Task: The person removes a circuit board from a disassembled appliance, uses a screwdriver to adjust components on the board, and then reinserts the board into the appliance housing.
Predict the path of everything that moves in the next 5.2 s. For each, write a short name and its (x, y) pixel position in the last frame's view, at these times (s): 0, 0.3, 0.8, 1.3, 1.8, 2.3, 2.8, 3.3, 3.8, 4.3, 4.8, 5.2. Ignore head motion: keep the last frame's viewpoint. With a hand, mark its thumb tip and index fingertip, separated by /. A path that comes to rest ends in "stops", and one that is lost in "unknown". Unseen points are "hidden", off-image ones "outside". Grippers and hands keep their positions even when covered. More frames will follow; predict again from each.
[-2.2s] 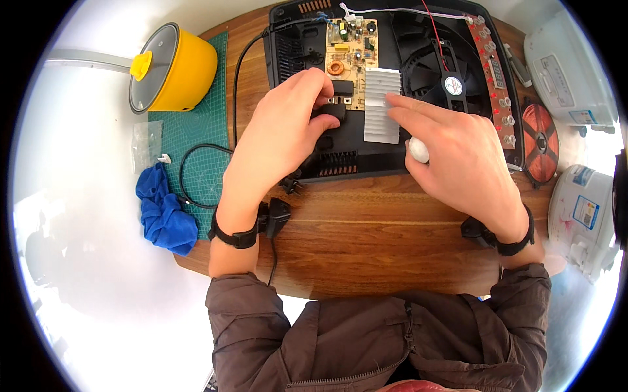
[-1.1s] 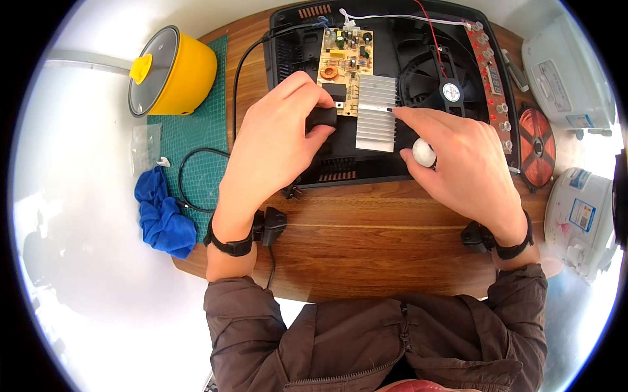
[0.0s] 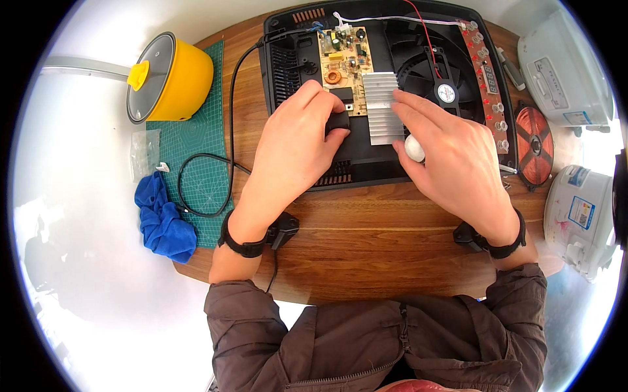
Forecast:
circuit board with aluminum heat sink: (358, 82) (354, 78) (368, 83) (367, 81) (363, 85) (368, 55) hidden hidden hidden hidden (384, 74) (368, 80)
stars-and-stripes screwdriver: (415, 150) (424, 146) (461, 146) (450, 138) (437, 145) (491, 83) (500, 37) (497, 44) (493, 52) (489, 60) (482, 72) (463, 101)
left hand: (337, 131)/(336, 111) (331, 127)/(329, 105) (351, 136)/(344, 108) (353, 130)/(345, 107) (346, 135)/(342, 112) (341, 83)/(328, 64) (334, 40)/(326, 44) (351, 39)/(330, 41) (348, 45)/(332, 44) (343, 53)/(332, 51) (342, 70)/(333, 64) (344, 105)/(339, 90)
right hand: (408, 143)/(403, 111) (412, 142)/(403, 102) (429, 150)/(422, 97) (420, 138)/(418, 102) (415, 145)/(412, 109) (442, 86)/(437, 48) (422, 45)/(423, 17) (429, 88)/(440, 60) (409, 55)/(431, 35) (419, 63)/(430, 45) (423, 90)/(430, 63) (432, 123)/(419, 95)

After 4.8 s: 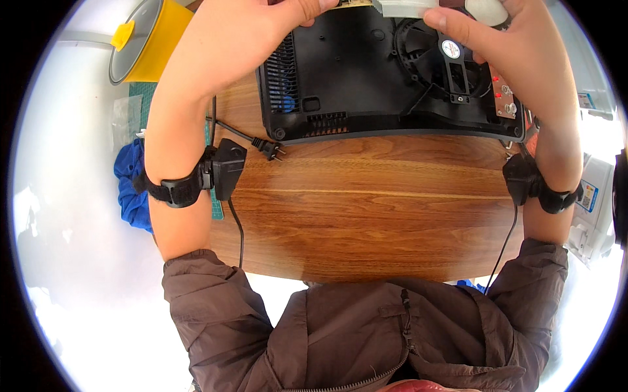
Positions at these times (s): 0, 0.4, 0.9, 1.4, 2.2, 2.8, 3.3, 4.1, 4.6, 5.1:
circuit board with aluminum heat sink: (378, 4) (361, 17) (349, 35) (350, 32) (350, 32) (351, 35) (349, 29) (347, 26) (347, 27) (345, 21)
stars-and-stripes screwdriver: (488, 13) (467, 50) (483, 66) (466, 77) (435, 172) (381, 180) (411, 166) stops
left hand: (330, 3)/outside (333, 44)/(327, 30) (326, 73)/(323, 56) (328, 80)/(326, 55) (332, 85)/(326, 63) (332, 92)/(327, 66) (330, 91)/(324, 63) (325, 87)/(325, 56) (327, 89)/(328, 59) (324, 83)/(323, 52)
right hand: (424, 15)/outside (435, 64)/(419, 36) (452, 66)/(428, 28) (446, 67)/(425, 33) (380, 202)/(369, 189) (396, 181)/(368, 159) (396, 107)/(381, 33) (400, 86)/(366, 27) (400, 88)/(363, 28) (404, 81)/(363, 17)

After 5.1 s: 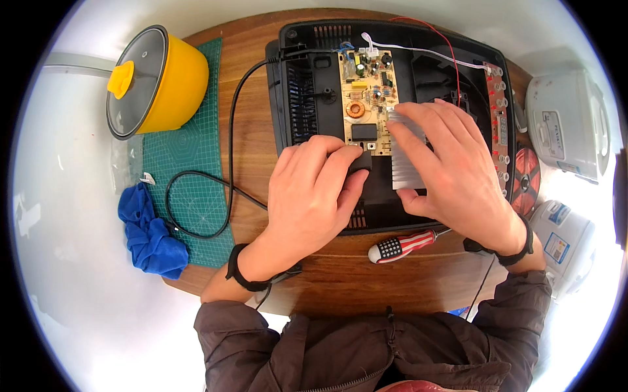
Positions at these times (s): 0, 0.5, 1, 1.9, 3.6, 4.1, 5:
left hand: (351, 173)/(358, 153) (353, 177)/(353, 153) (357, 179)/(355, 152) (376, 186)/(355, 143) (362, 177)/(355, 143) (358, 174)/(361, 142) (353, 175)/(364, 141)
right hand: (420, 180)/(401, 125) (429, 184)/(405, 104) (433, 179)/(410, 107) (430, 189)/(406, 121) (416, 186)/(396, 138) (420, 178)/(395, 135) (448, 196)/(452, 177)

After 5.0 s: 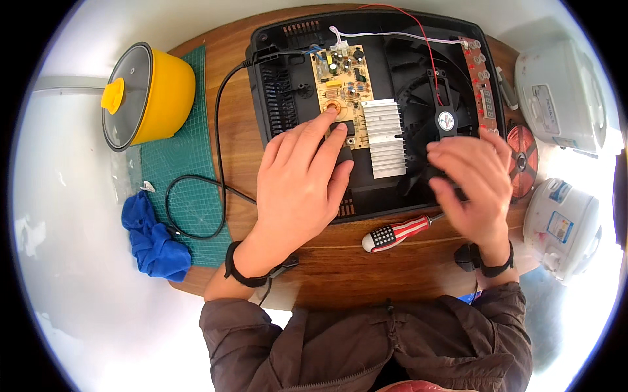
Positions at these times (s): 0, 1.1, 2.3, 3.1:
left hand: (336, 165)/(342, 130) (341, 171)/(349, 115) (334, 153)/(346, 109) (319, 76)/(345, 90)
right hand: (435, 178)/(434, 157) (392, 208)/(401, 188) (407, 181)/(402, 158) (418, 180)/(412, 158)

